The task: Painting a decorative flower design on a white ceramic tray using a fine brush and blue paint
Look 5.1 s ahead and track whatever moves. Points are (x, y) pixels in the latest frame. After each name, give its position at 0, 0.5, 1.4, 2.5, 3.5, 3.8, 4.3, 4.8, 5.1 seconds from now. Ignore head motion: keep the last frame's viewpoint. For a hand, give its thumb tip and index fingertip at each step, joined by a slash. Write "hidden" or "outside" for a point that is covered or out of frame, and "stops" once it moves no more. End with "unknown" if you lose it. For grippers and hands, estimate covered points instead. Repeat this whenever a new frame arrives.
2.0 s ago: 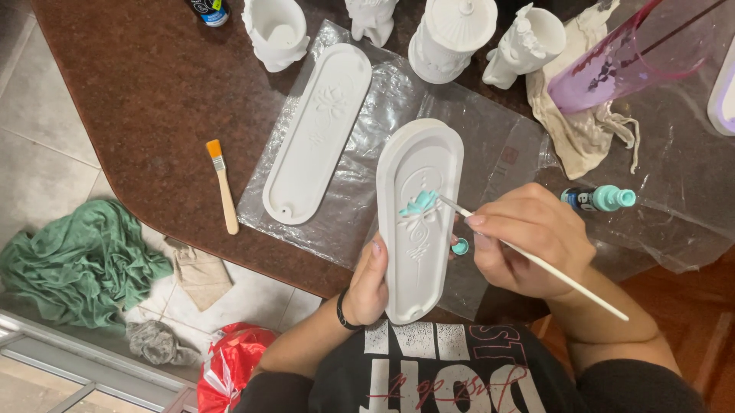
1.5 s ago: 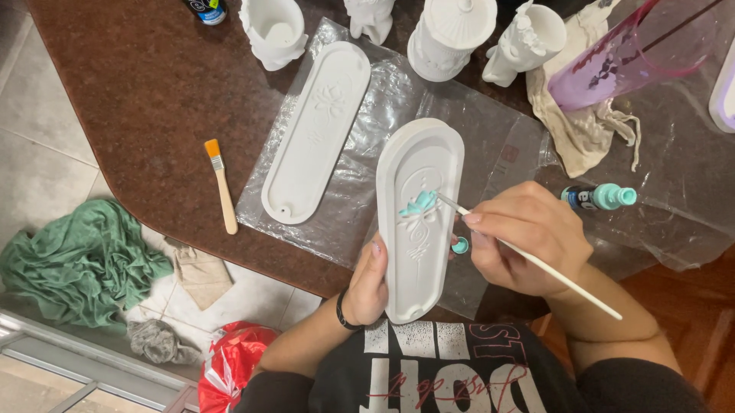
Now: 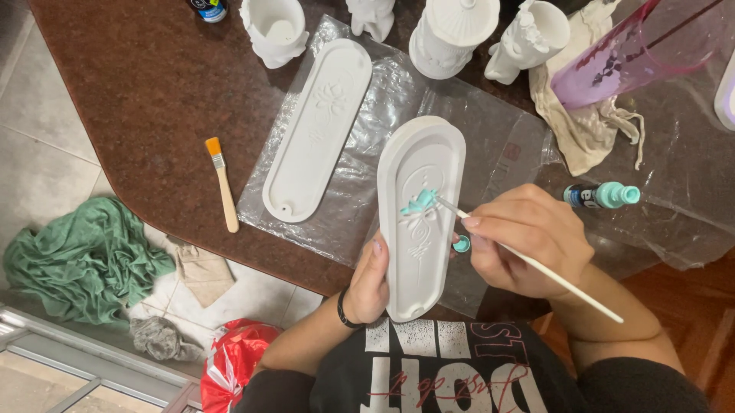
thin white fine paintbrush: (528, 258) (526, 268) (517, 265) (544, 259) (539, 235) (536, 239) (509, 268) (514, 267) (539, 252)
left hand: (386, 244)/(432, 218) (384, 242)/(448, 235) (390, 246)/(435, 219) (386, 244)/(436, 216) (389, 244)/(439, 214) (389, 244)/(438, 215) (387, 238)/(432, 214) (391, 243)/(436, 219) (388, 244)/(440, 217)
right hand: (471, 230)/(465, 226) (473, 238)/(470, 232) (469, 240)/(465, 230) (488, 228)/(485, 227) (483, 216)/(476, 212) (482, 221)/(474, 214) (466, 242)/(461, 236) (468, 240)/(462, 234) (491, 224)/(487, 218)

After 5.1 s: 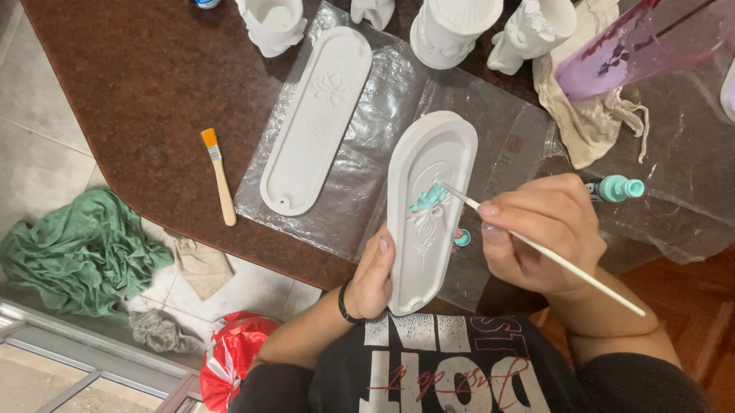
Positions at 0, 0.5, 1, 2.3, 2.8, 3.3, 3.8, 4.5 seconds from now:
white oval tray with turquoise flower: (428, 213) (430, 213) (431, 214) (431, 214) (431, 214) (431, 214) (426, 224) (385, 208)
thin white fine paintbrush: (541, 248) (536, 247) (537, 249) (539, 246) (539, 246) (541, 244) (623, 220) (675, 335)
left hand: (387, 240)/(440, 212) (389, 240)/(442, 214) (390, 240)/(443, 214) (390, 241)/(444, 212) (390, 240)/(444, 216) (389, 240)/(441, 209) (378, 237)/(452, 214) (338, 218)/(411, 184)
right hand: (492, 219)/(488, 212) (489, 218)/(485, 212) (488, 221)/(485, 213) (494, 217)/(489, 210) (492, 219)/(488, 210) (494, 214)/(490, 208) (584, 198)/(584, 188) (620, 307)/(613, 289)

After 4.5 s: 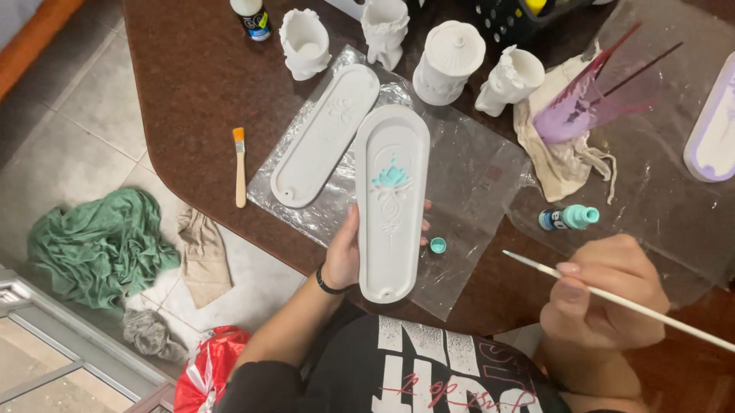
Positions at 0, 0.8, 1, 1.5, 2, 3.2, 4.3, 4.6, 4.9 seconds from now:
white oval tray with turquoise flower: (390, 203) (397, 207) (403, 204) (407, 205) (414, 208) (428, 245) stops
thin white fine paintbrush: (620, 301) (507, 260) (494, 258) (488, 253) (596, 249) (531, 261) (527, 280) (527, 282) (540, 294)
left hand: (351, 204)/(414, 189) (364, 205)/(413, 188) (372, 204)/(420, 191) (377, 207)/(426, 197) (385, 217)/(432, 195) (402, 268)/(457, 250) (402, 274)/(454, 250) (405, 276)/(453, 255) (402, 275)/(451, 248)
right hand: (573, 275)/(572, 268) (480, 253)/(484, 254) (472, 251)/(476, 253) (466, 247)/(470, 249) (552, 235)/(545, 235) (493, 245)/(488, 247) (488, 254)/(485, 256) (489, 255)/(487, 255) (498, 269)/(497, 264)

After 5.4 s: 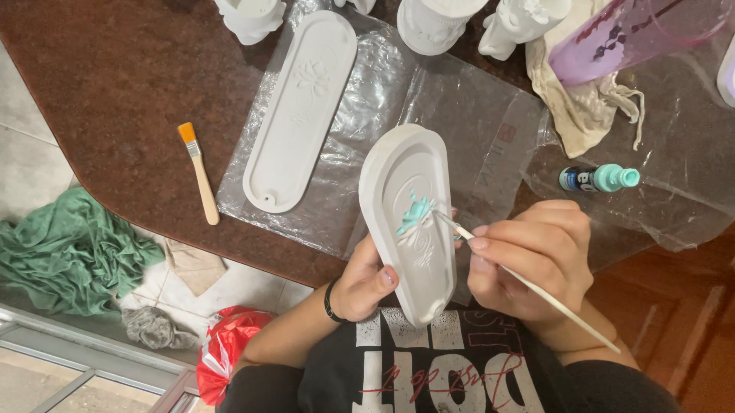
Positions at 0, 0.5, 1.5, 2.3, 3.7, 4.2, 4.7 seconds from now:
thin white fine paintbrush: (527, 281) (547, 265) (550, 270) (530, 294) (552, 254) (552, 261) (614, 263)
left hand: (393, 274)/(435, 216) (401, 279)/(435, 219) (400, 280)/(434, 215) (404, 279)/(436, 219) (397, 277)/(439, 221) (399, 275)/(438, 221) (369, 240)/(437, 202)
right hand: (482, 247)/(477, 243) (492, 235)/(488, 235) (493, 247)/(487, 240) (478, 262)/(473, 251) (499, 229)/(492, 228) (500, 230)/(494, 230) (571, 234)/(565, 238)

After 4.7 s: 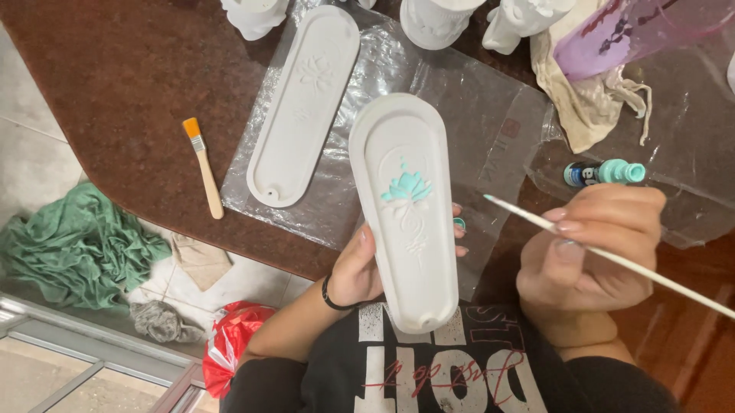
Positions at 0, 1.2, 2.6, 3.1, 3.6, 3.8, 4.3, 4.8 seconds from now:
thin white fine paintbrush: (611, 256) (503, 228) (501, 236) (503, 232) (504, 236) (504, 233) (506, 238) (592, 273)
left hand: (369, 234)/(437, 197) (360, 177)/(451, 192) (364, 188)/(447, 193) (362, 188)/(448, 193) (362, 191)/(447, 194) (362, 183)/(448, 184) (365, 192)/(446, 192) (380, 238)/(444, 202)
right hand: (569, 227)/(563, 231) (462, 200)/(470, 209) (462, 208)/(467, 215) (465, 202)/(471, 211) (467, 207)/(472, 214) (468, 203)/(471, 211) (471, 207)/(473, 215) (566, 255)/(569, 252)

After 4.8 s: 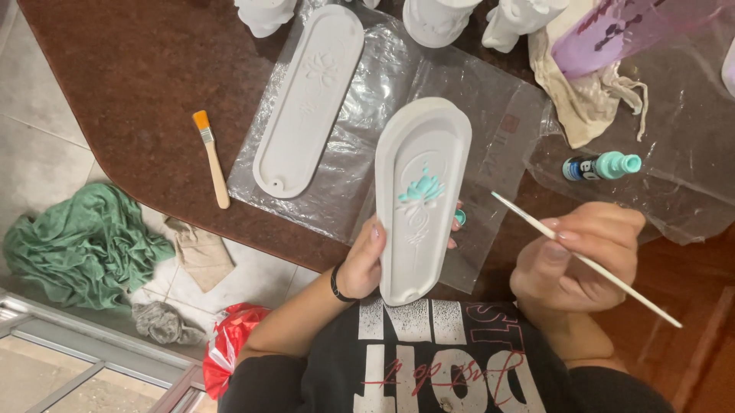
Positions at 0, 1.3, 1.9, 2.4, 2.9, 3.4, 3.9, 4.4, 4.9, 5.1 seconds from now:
white oval tray with turquoise flower: (419, 202) (397, 187) (432, 219) (430, 222) (432, 226) (433, 226) (435, 225) (430, 222) (417, 229) (414, 249)
thin white fine paintbrush: (586, 259) (505, 211) (528, 252) (511, 253) (504, 252) (511, 247) (521, 239) (556, 234) (639, 161) (656, 184)
left hand: (380, 228)/(442, 196) (360, 193)/(428, 177) (395, 212)/(447, 215) (395, 219)/(448, 236) (397, 225)/(446, 229) (397, 227)/(446, 228) (400, 225)/(450, 223) (393, 223)/(451, 224) (395, 257)/(424, 185) (418, 303)/(383, 194)
right hand: (560, 242)/(563, 240) (475, 206)/(482, 208) (483, 245)/(481, 228) (474, 233)/(469, 232) (467, 235)/(463, 228) (469, 236)/(465, 229) (478, 227)/(473, 225) (508, 218)/(504, 224) (612, 159)/(613, 153) (656, 200)/(658, 176)

